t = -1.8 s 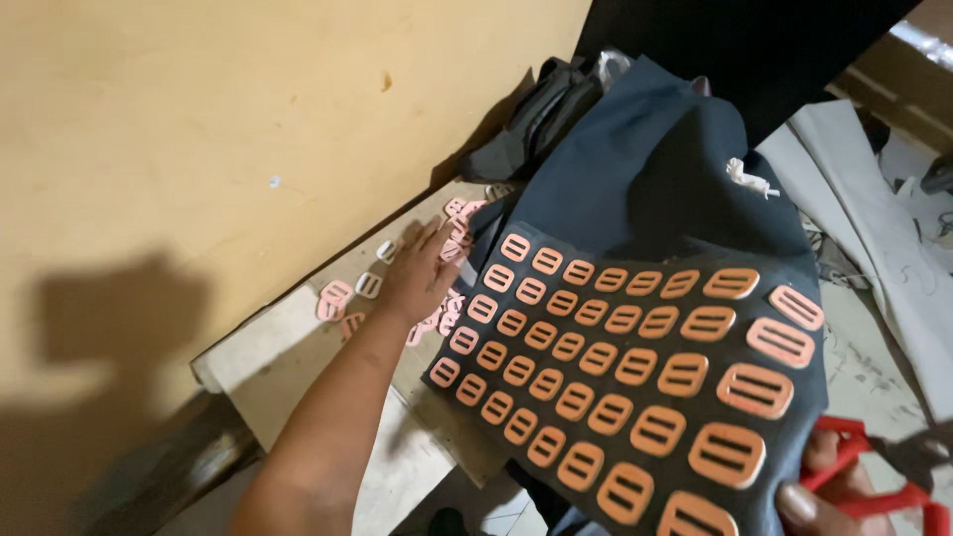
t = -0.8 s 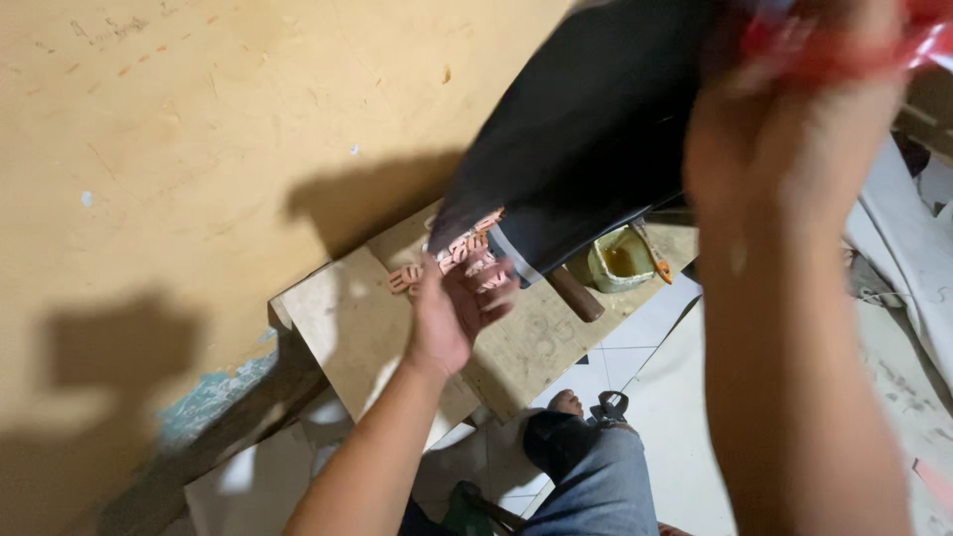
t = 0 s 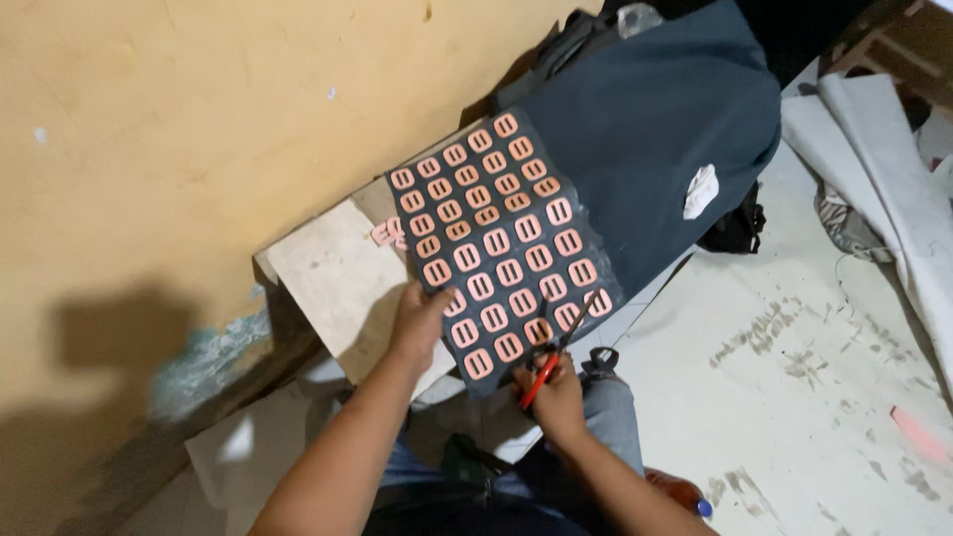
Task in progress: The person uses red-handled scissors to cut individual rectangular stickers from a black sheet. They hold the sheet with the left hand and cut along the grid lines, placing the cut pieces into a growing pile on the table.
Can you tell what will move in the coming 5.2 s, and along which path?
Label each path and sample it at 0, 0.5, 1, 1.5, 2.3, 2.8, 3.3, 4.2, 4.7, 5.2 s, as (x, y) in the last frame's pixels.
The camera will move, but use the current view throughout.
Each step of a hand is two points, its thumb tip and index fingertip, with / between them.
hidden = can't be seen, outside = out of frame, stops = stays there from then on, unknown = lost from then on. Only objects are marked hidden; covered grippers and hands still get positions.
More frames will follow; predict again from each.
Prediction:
red-handled scissors: (554, 357) (548, 425) (567, 468) (534, 434) (532, 431) (521, 427) (518, 407) (524, 410) (521, 394) (516, 381)
left hand: (453, 292)/(448, 276) (485, 362)/(481, 351) (480, 353)/(475, 344) (483, 357)/(477, 354) (482, 360)/(477, 355) (472, 356)/(468, 348) (482, 365)/(477, 355) (476, 348)/(473, 340) (477, 349)/(475, 343) (470, 329)/(466, 326)
right hand: (518, 371)/(537, 365) (540, 452)/(548, 442) (557, 484)/(558, 486) (527, 435)/(526, 450) (524, 433)/(530, 455) (514, 433)/(520, 447) (509, 409)/(514, 429) (516, 411)/(522, 431) (512, 397)/(522, 419) (505, 379)/(505, 398)

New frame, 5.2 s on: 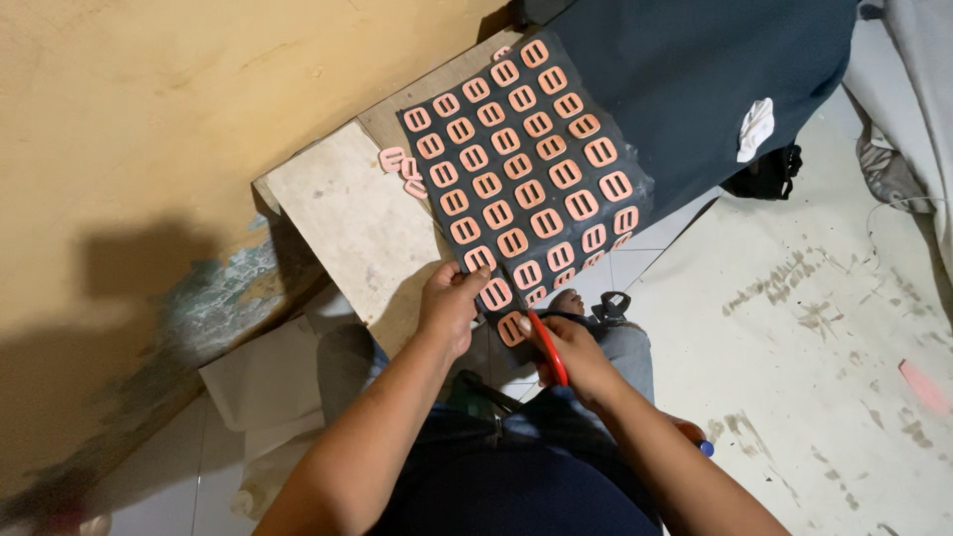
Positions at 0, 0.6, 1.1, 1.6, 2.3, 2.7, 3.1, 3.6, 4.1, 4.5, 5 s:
red-handled scissors: (535, 323) (536, 314) (527, 297) (529, 290) (534, 292) (530, 279) (536, 284) (527, 264) (533, 263) (522, 252) (525, 252)
dark sheet with grid of pink stickers: (579, 162) (580, 162) (581, 165) (592, 169) (596, 173) (600, 176) (603, 178) (601, 175) (602, 176) (603, 169) (604, 168)
left hand: (487, 268)/(482, 264) (478, 257)/(473, 252) (483, 262)/(478, 255) (485, 249)/(480, 241) (478, 235)/(477, 227) (485, 240)/(480, 231) (477, 223)/(473, 214) stops
right hand: (524, 321)/(522, 340) (531, 317)/(530, 334) (515, 297)/(524, 324) (519, 292)/(516, 310) (523, 294)/(529, 322) (521, 278)/(518, 298) (527, 287)/(530, 310) (520, 266)/(517, 283) (520, 266)/(518, 282) (509, 252)/(509, 272) (513, 252)/(521, 281)

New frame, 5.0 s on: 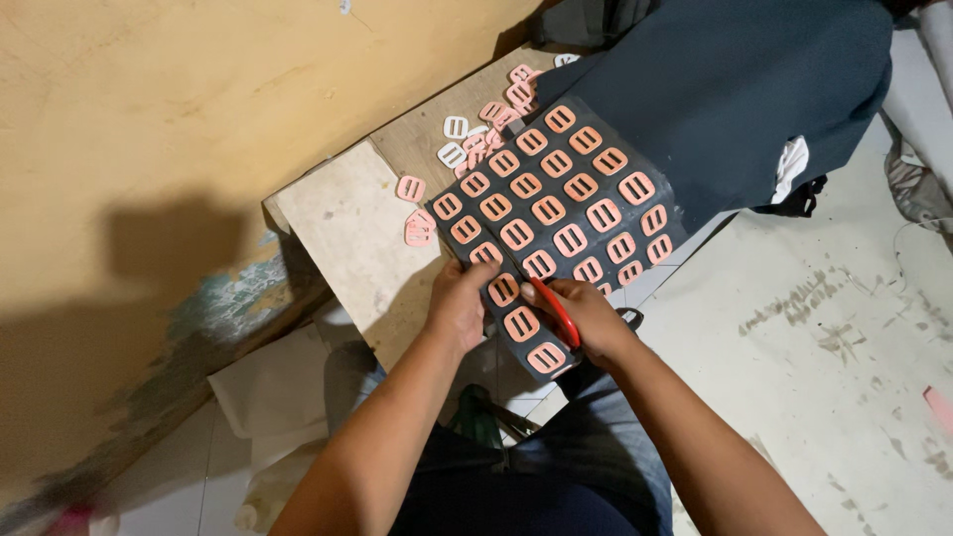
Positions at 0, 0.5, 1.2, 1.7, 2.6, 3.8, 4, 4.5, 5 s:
red-handled scissors: (538, 286) (537, 282) (539, 286) (528, 278) (511, 264) (401, 209) (473, 141) (395, 186) (600, 149)
dark sheet with grid of pink stickers: (622, 198) (627, 199) (628, 197) (627, 199) (624, 190) (637, 179) stops
black strip of pink stickers: hidden hidden hidden hidden hidden (387, 325) (384, 325) (389, 340) (530, 174)
left hand: (490, 258)/(488, 247) (478, 242)/(467, 224) (461, 231)/(455, 218) (466, 241)/(459, 225) (461, 247)/(454, 232) (355, 304)/(351, 297) (354, 304)/(351, 297) (370, 313)/(369, 297) (426, 186)/(437, 148)
right hand: (525, 287)/(532, 315) (523, 285)/(527, 305) (526, 290)/(532, 306) (516, 281)/(516, 295) (498, 264)/(510, 287) (424, 220)/(432, 202) (472, 164)/(480, 145) (410, 199)/(412, 174) (579, 153)/(602, 142)

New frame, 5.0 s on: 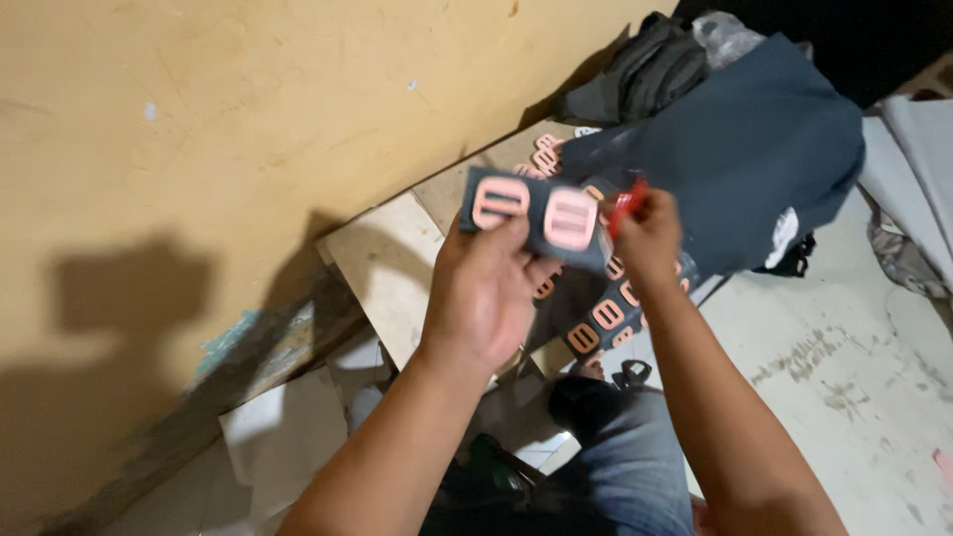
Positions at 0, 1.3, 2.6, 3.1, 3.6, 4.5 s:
red-handled scissors: (625, 205) (726, 283) (538, 408) (541, 406) (538, 412) (579, 440)
black strip of pink stickers: (569, 223) (618, 279) (602, 304) (602, 303) (611, 295) (607, 297)
left hand: (511, 225)/(520, 196) (522, 310)/(516, 301) (493, 366)/(491, 360) (491, 366)/(489, 359) (470, 336)/(444, 308) (519, 353)/(508, 338)
right hand: (607, 208)/(626, 200) (720, 266)/(716, 270) (533, 413)/(534, 424) (535, 410)/(542, 427) (542, 424)/(533, 430) (580, 443)/(569, 457)

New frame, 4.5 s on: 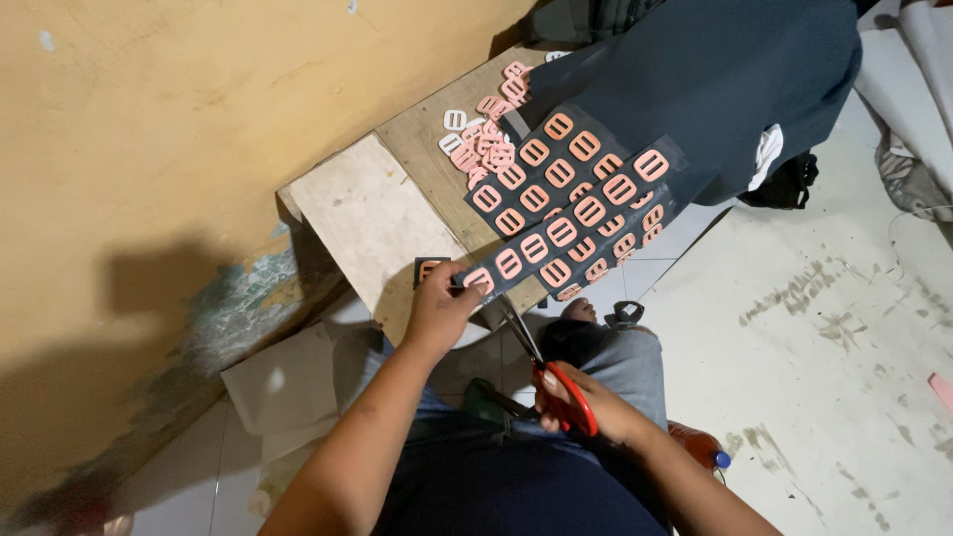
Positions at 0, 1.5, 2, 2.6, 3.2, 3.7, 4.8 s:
red-handled scissors: (546, 369) (518, 354) (520, 387) (509, 345) (510, 345) (509, 350) (512, 339)
black strip of pink stickers: (570, 225) (571, 227) (562, 229) (554, 246) (551, 247) (547, 245) (538, 248)
left hand: (484, 288)/(474, 274) (455, 263)/(450, 252) (479, 280)/(476, 259) (463, 297)/(454, 276) (461, 298)/(447, 278) (445, 274)/(437, 261) (462, 291)/(458, 275)
right hand: (546, 371)/(538, 386) (510, 361)/(512, 368) (516, 398)/(524, 403) (505, 353)/(509, 370) (507, 349)/(510, 371) (503, 356)/(516, 372) (508, 344)/(513, 364)

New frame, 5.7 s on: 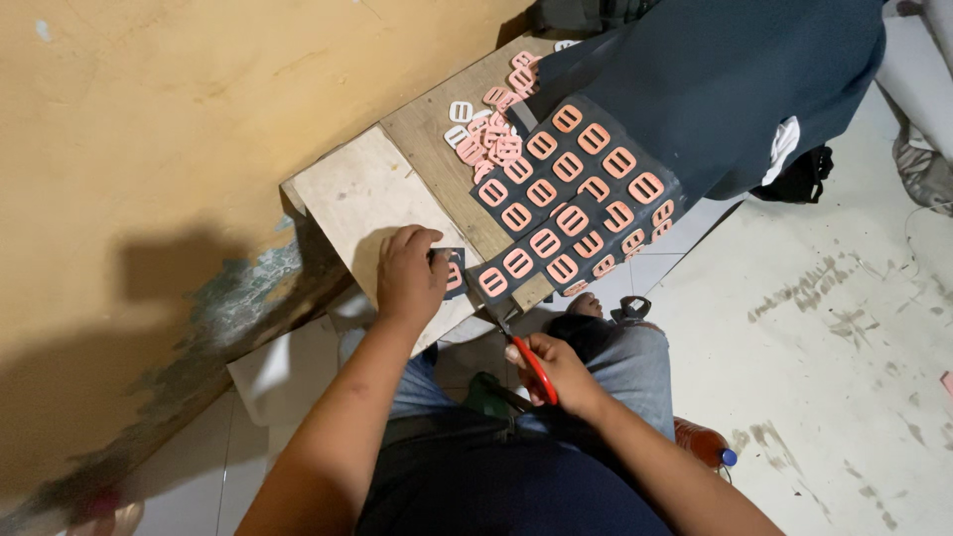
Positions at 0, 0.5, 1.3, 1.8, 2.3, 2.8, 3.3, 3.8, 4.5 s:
red-handled scissors: (518, 344) (517, 377) (518, 342) (522, 344) (516, 357) (528, 348) (523, 342) (525, 341) (520, 351)
black strip of pink stickers: (536, 250) (528, 250) (521, 276) (532, 266) (522, 270) (512, 270) stops
black square with pink sticker: (450, 275) (443, 268) (431, 254) (431, 254) (431, 254) (431, 254) (431, 254) (431, 254) hidden
black square with pink sticker: hidden hidden hidden (456, 288) (438, 245) (438, 245) (438, 245) (438, 245) hidden
black square with pink sticker: hidden hidden hidden hidden hidden hidden hidden (474, 300) (452, 263)
left hand: (452, 258)/(444, 241) (483, 274)/(478, 254) (469, 291)/(462, 270) (459, 279)/(453, 263) (489, 283)/(484, 260) (474, 281)/(480, 269) (469, 292)/(472, 272) (469, 292)/(468, 271) (460, 257)/(457, 240)
right hand: (510, 351)/(522, 366) (509, 386)/(515, 392) (513, 348)/(514, 365) (514, 349)/(521, 367) (508, 369)/(518, 374) (527, 359)/(522, 369) (517, 353)/(519, 363) (518, 349)/(522, 367) (513, 360)/(527, 372)

